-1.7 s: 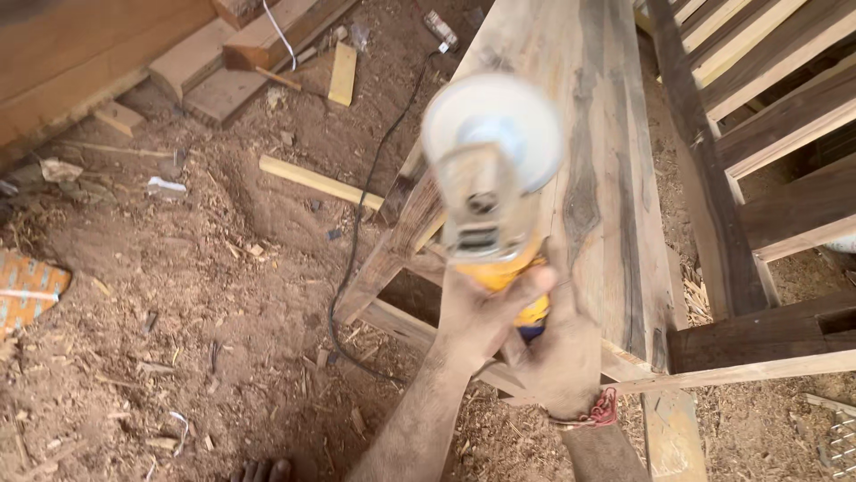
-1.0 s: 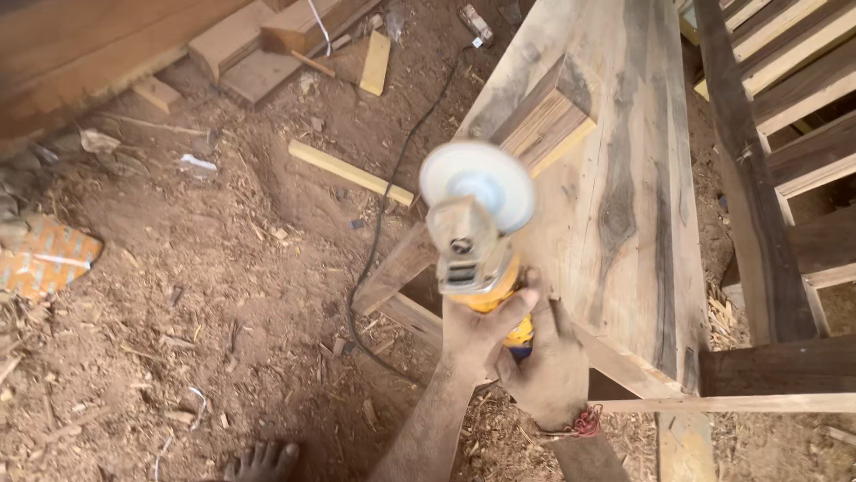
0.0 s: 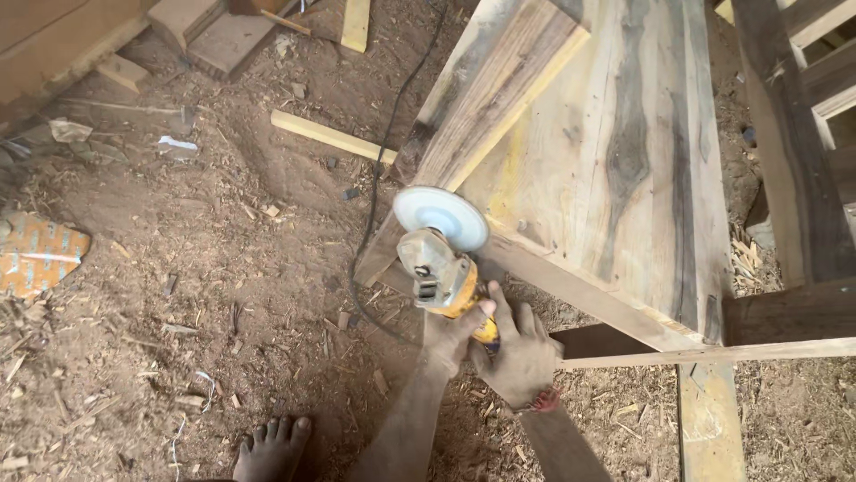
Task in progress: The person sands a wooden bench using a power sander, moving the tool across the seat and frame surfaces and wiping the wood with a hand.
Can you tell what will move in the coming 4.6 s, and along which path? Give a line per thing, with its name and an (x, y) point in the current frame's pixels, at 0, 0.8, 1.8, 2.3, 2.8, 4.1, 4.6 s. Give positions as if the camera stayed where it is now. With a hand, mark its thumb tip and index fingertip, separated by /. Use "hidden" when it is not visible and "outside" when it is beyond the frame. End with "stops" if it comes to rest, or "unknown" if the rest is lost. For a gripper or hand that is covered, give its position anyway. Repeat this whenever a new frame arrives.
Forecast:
yellow angle grinder with white sanding disc: (443, 270) (456, 279) (568, 324) (477, 277) (584, 324) (642, 356) (609, 330)
left hand: (487, 311)/(464, 277) (504, 316)/(480, 277) (617, 365)/(603, 324) (519, 321)/(501, 281) (632, 368)/(626, 328) (605, 410)/(612, 337) (538, 346)/(549, 305)
right hand: (478, 340)/(497, 281) (490, 343)/(515, 285) (539, 358)/(565, 335) (493, 330)/(519, 290) (548, 348)/(574, 334) (603, 361)/(613, 349) (618, 343)/(633, 334)

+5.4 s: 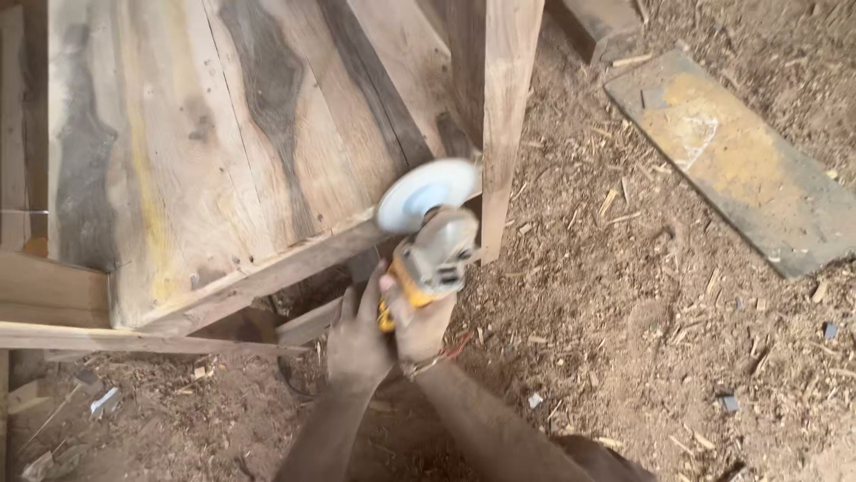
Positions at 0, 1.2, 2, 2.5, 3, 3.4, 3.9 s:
yellow angle grinder with white sanding disc: (425, 252) (430, 264) (379, 294) (374, 292) (415, 269) (453, 252) (434, 265)
left hand: (395, 322)/(372, 268) (391, 342)/(378, 283) (338, 372)/(329, 308) (332, 366)/(320, 305) (367, 349)/(362, 285) (395, 329)/(406, 263) (389, 347)/(390, 269)
right hand: (381, 286)/(404, 258) (397, 296)/(414, 270) (335, 329)/(353, 301) (325, 322)/(348, 293) (376, 294)/(390, 269) (424, 268)/(426, 254) (397, 281)/(402, 266)

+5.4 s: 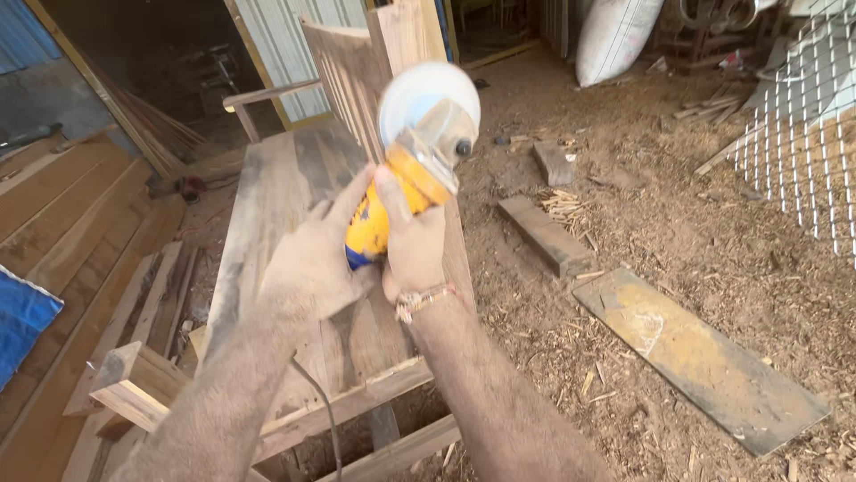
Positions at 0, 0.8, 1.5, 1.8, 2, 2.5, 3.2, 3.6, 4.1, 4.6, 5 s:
yellow angle grinder with white sanding disc: (417, 163) (429, 230) (461, 352) (451, 387) (439, 381) (441, 379) (472, 366) (463, 385) (482, 359) (485, 392) (492, 398)
left hand: (369, 277)/(363, 167) (383, 338)/(379, 234) (412, 415)/(432, 349) (403, 448)/(422, 390) (397, 450)/(409, 385) (396, 444)/(411, 386) (431, 420)/(436, 372) (422, 440)/(435, 384) (442, 419)/(449, 362) (439, 439)/(456, 396) (454, 451)/(464, 400)
right hand: (385, 180)/(393, 164) (397, 251)/(401, 234) (435, 361)/(437, 355) (428, 394)/(432, 386) (416, 393)/(423, 382) (421, 390)/(427, 379) (452, 375)/(458, 364) (443, 386)/(446, 379) (467, 374)/(469, 358) (468, 392)/(467, 391) (478, 396)/(475, 395)

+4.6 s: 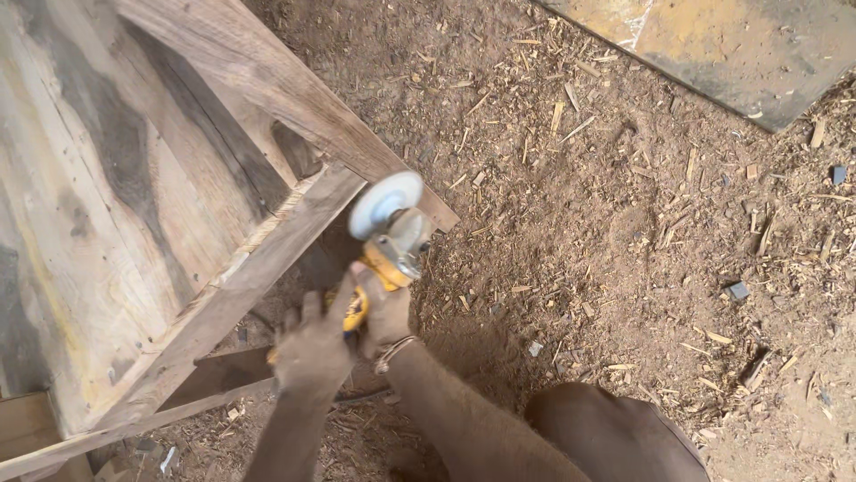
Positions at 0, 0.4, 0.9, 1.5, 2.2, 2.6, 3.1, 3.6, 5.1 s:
yellow angle grinder with white sanding disc: (388, 252) (399, 255) (365, 258) (361, 249) (335, 305) (364, 245) (356, 255) (336, 254) (382, 272)
left hand: (352, 328)/(350, 276) (373, 335)/(362, 276) (339, 341)/(320, 283) (346, 325)/(312, 272) (297, 386)/(283, 323) (327, 339)/(307, 270) (326, 349)/(303, 281) (317, 348)/(282, 280) (104, 198)/(139, 96)
right hand: (359, 268)/(368, 257) (374, 267)/(380, 257) (328, 279)/(344, 258) (324, 278)/(335, 247) (295, 327)/(307, 310) (321, 270)/(331, 250) (318, 283)/(326, 264) (293, 290)/(312, 259) (384, 261)/(373, 264)

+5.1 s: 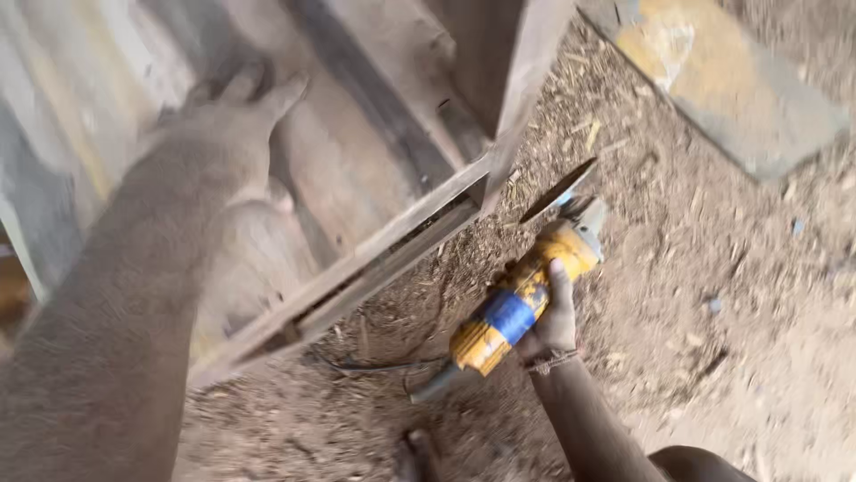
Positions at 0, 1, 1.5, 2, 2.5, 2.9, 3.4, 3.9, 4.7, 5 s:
yellow angle grinder with white sanding disc: (542, 268) (423, 291) (367, 328) (452, 247) (396, 298) (360, 327) (329, 358) (403, 301) (390, 312) (355, 341)
left hand: (288, 212)/(302, 83) (341, 240)/(394, 142) (371, 216)/(435, 116) (362, 226)/(420, 119) (368, 215)/(437, 112) (368, 214)/(438, 106) (342, 246)/(415, 145) (339, 242)/(415, 146) (343, 239)/(423, 145) (346, 238)/(428, 143)
right hand: (554, 260)/(520, 255) (414, 291)/(425, 276) (343, 346)/(365, 321) (441, 253)/(453, 237) (379, 311)/(401, 286) (333, 344)/(365, 315) (304, 379)/(340, 343) (379, 314)/(406, 289) (363, 332)/(391, 306) (327, 363)/(361, 333)

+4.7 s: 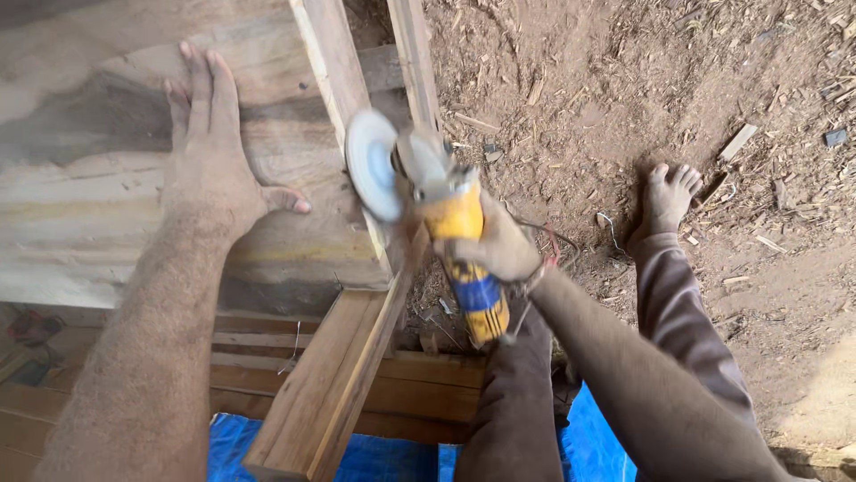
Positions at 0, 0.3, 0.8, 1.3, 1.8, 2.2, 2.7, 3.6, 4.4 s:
yellow angle grinder with white sanding disc: (445, 214) (455, 270) (458, 312) (447, 276) (460, 340) (449, 364) (438, 371) (532, 262) (490, 281)
left hand: (309, 218)/(211, 60) (306, 213)/(198, 48) (317, 237)/(227, 89) (312, 243)/(222, 91) (313, 242)/(218, 93) (314, 241)/(214, 86) (306, 248)/(204, 100) (586, 360)/(498, 336) (539, 331)/(468, 313)
right hand: (446, 256)/(444, 209) (456, 312)/(452, 259) (454, 345)/(448, 294) (445, 314)/(438, 267) (461, 374)/(457, 333) (443, 405)/(441, 357) (438, 414)/(433, 358) (534, 291)/(513, 262) (497, 326)/(474, 296)

